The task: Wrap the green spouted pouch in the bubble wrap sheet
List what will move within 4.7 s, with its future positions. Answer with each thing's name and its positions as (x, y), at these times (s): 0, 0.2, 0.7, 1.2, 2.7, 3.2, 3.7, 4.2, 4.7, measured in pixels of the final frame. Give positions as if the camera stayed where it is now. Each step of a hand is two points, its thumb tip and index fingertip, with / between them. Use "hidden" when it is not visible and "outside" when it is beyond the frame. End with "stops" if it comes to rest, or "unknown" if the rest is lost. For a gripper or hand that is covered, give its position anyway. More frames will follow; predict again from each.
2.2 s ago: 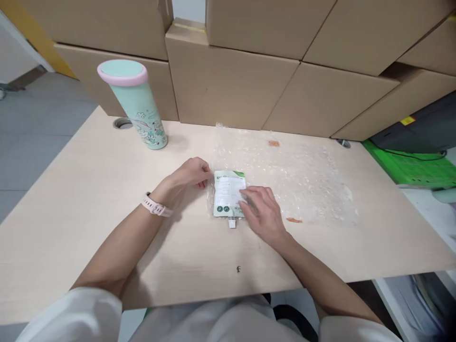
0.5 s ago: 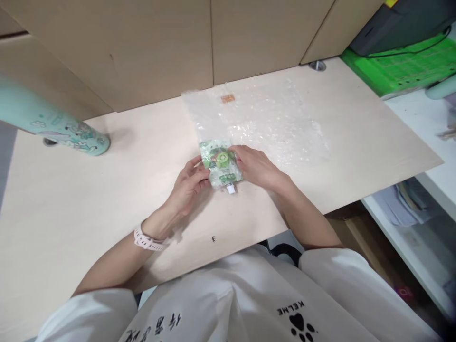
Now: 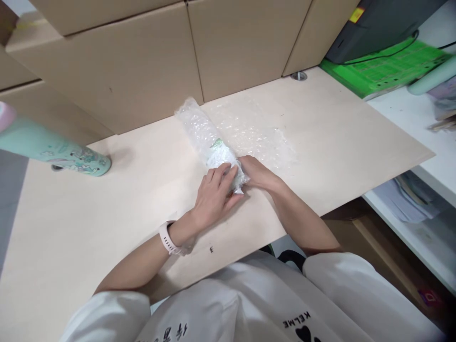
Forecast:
green spouted pouch: (226, 164) (226, 165) (224, 170) (221, 173) (219, 176) (219, 200) (226, 176) (221, 170) (218, 172)
clear bubble wrap sheet: (232, 144) (230, 143) (228, 144) (216, 148) (216, 150) (186, 172) (222, 168) (218, 168) (215, 170)
left hand: (243, 196)/(240, 168) (243, 193)/(240, 170) (218, 174)/(208, 156) (237, 189)/(235, 169) (231, 196)/(236, 195) (197, 167)/(208, 142) (206, 165)/(210, 145) (216, 169)/(204, 140) (225, 182)/(215, 151)
right hand: (235, 180)/(236, 180) (241, 171)/(240, 176) (238, 166)/(236, 169) (234, 185)/(225, 185) (225, 168)/(235, 167) (218, 192)/(215, 176) (227, 157)/(234, 146) (218, 165)/(209, 145) (213, 173)/(208, 153)

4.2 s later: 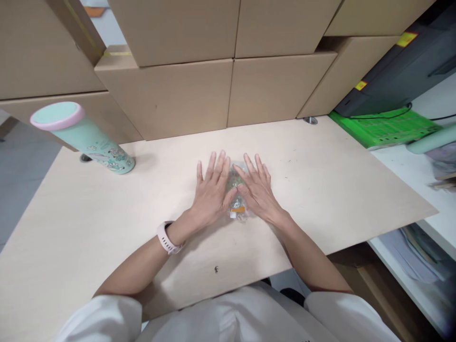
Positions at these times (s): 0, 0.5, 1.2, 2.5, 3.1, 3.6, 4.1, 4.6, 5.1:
green spouted pouch: (237, 189) (232, 190) (242, 181) (234, 184) (221, 190) (228, 193) (235, 193) (243, 206) (234, 214)
clear bubble wrap sheet: (237, 187) (232, 187) (241, 155) (268, 160) (259, 172) (266, 173) (271, 174) (269, 178) (269, 184)
left hand: (235, 188)/(231, 160) (240, 201)/(235, 171) (229, 188)/(219, 156) (236, 212)/(243, 203) (211, 203)/(223, 188) (186, 187)/(184, 187) (209, 202)/(209, 200) (223, 213)/(218, 218) (193, 197)/(192, 194)
right hand: (238, 184)/(232, 164) (230, 191)/(227, 171) (242, 183)/(272, 148) (307, 155)/(299, 160) (274, 169)/(269, 162) (255, 185)/(252, 191) (236, 188)/(241, 182) (241, 194)/(241, 176) (233, 203)/(234, 201)

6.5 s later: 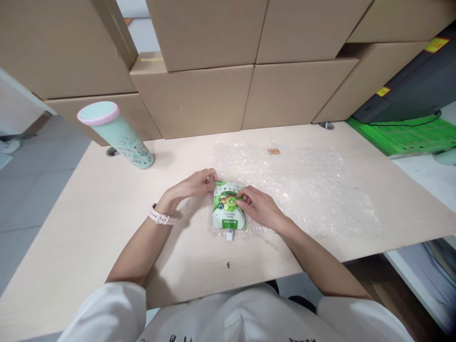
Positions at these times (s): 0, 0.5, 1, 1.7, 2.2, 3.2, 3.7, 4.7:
green spouted pouch: (229, 206) (239, 203) (256, 202) (252, 199) (252, 201) (245, 193) (245, 197) (240, 193)
clear bubble wrap sheet: (292, 189) (298, 193) (301, 193) (296, 185) (296, 184) (264, 176) (265, 176) (243, 176)
left hand: (217, 187)/(218, 184) (232, 191)/(237, 162) (257, 231)/(274, 209) (258, 232)/(265, 226) (246, 206)/(243, 183) (257, 223)/(265, 211) (236, 188)/(228, 179) (254, 218)/(259, 213)
right hand: (238, 201)/(238, 201) (241, 197)/(242, 198) (254, 201)/(257, 202) (260, 189)/(258, 193) (262, 197)/(260, 196) (269, 189)/(265, 192) (258, 192)/(256, 192) (259, 193)/(271, 201)

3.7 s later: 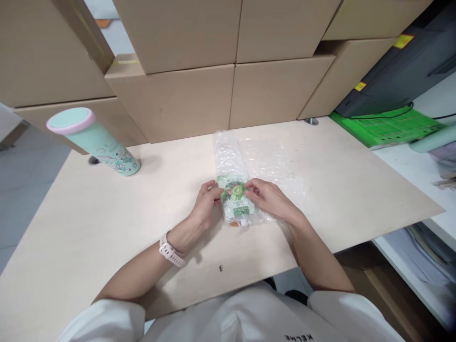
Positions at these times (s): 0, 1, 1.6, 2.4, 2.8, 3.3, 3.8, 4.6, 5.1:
green spouted pouch: (235, 198) (230, 194) (227, 197) (228, 193) (224, 211) (237, 188) (233, 191) (236, 190) (234, 195)
clear bubble wrap sheet: (253, 176) (231, 177) (226, 177) (224, 167) (217, 197) (236, 192) (233, 191) (237, 191) (242, 190)
left hand: (224, 190)/(217, 181) (244, 218)/(249, 213) (229, 196)/(231, 185) (238, 213)/(255, 189) (220, 184)/(229, 171) (239, 189)/(233, 174) (233, 194)/(233, 169) (230, 191)/(223, 172) (224, 177)/(228, 170)
right hand: (247, 192)/(245, 192) (248, 193)/(260, 200) (239, 196)/(241, 190) (224, 212)/(216, 194) (231, 222)/(223, 209) (240, 186)/(243, 179) (234, 190)/(229, 170) (250, 180)/(252, 169) (258, 183)/(247, 181)

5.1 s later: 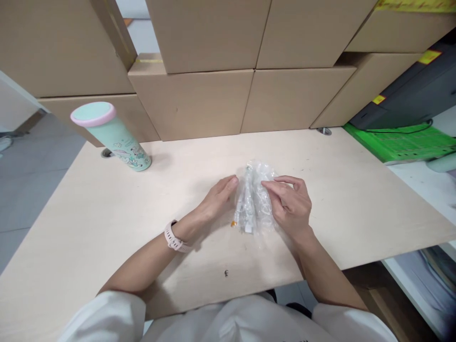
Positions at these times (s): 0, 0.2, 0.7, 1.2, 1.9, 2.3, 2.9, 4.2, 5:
green spouted pouch: (246, 199) (237, 197) (243, 193) (242, 193) (226, 199) (251, 191) (264, 189) (222, 208) (242, 194)
clear bubble wrap sheet: (254, 196) (260, 187) (262, 172) (255, 170) (253, 176) (264, 174) (244, 185) (266, 180) (273, 173)
left hand: (237, 180)/(240, 174) (247, 195)/(234, 163) (225, 185)/(225, 170) (223, 170)/(226, 173) (220, 176)/(217, 166) (216, 171)/(215, 159) (198, 187)/(200, 178) (194, 192)/(191, 187) (253, 223)/(262, 202)
right hand: (272, 189)/(262, 187) (269, 196)/(255, 197) (301, 175)/(295, 170) (263, 195)/(248, 188) (235, 198)/(237, 198) (259, 186)/(263, 192) (273, 181)/(277, 185) (229, 209)/(225, 200) (252, 205)/(253, 207)

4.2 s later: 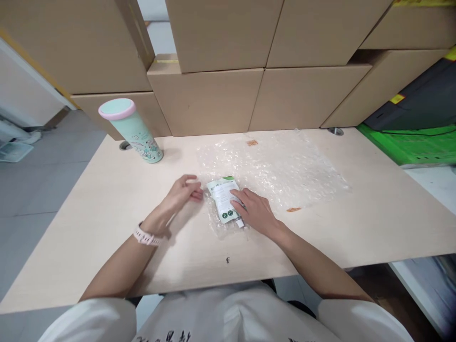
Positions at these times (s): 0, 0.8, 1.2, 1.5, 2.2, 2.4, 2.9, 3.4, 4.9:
green spouted pouch: (227, 199) (247, 187) (247, 187) (249, 191) (238, 194) (238, 189) (237, 191) (246, 188) (252, 190)
clear bubble wrap sheet: (271, 175) (279, 169) (280, 170) (277, 171) (283, 183) (280, 180) (283, 183) (283, 182) (257, 180)
left hand: (201, 183)/(198, 179) (256, 215)/(266, 196) (255, 219)/(264, 207) (248, 200)/(246, 181) (232, 187)/(231, 174) (229, 183)/(229, 172) unknown
right hand: (234, 201)/(231, 193) (256, 198)/(257, 200) (272, 182)/(264, 181) (263, 190)/(257, 190) (253, 191)/(251, 189) (255, 187)/(252, 183) (254, 186)/(248, 179) (251, 181)/(247, 191) (278, 184)/(283, 192)

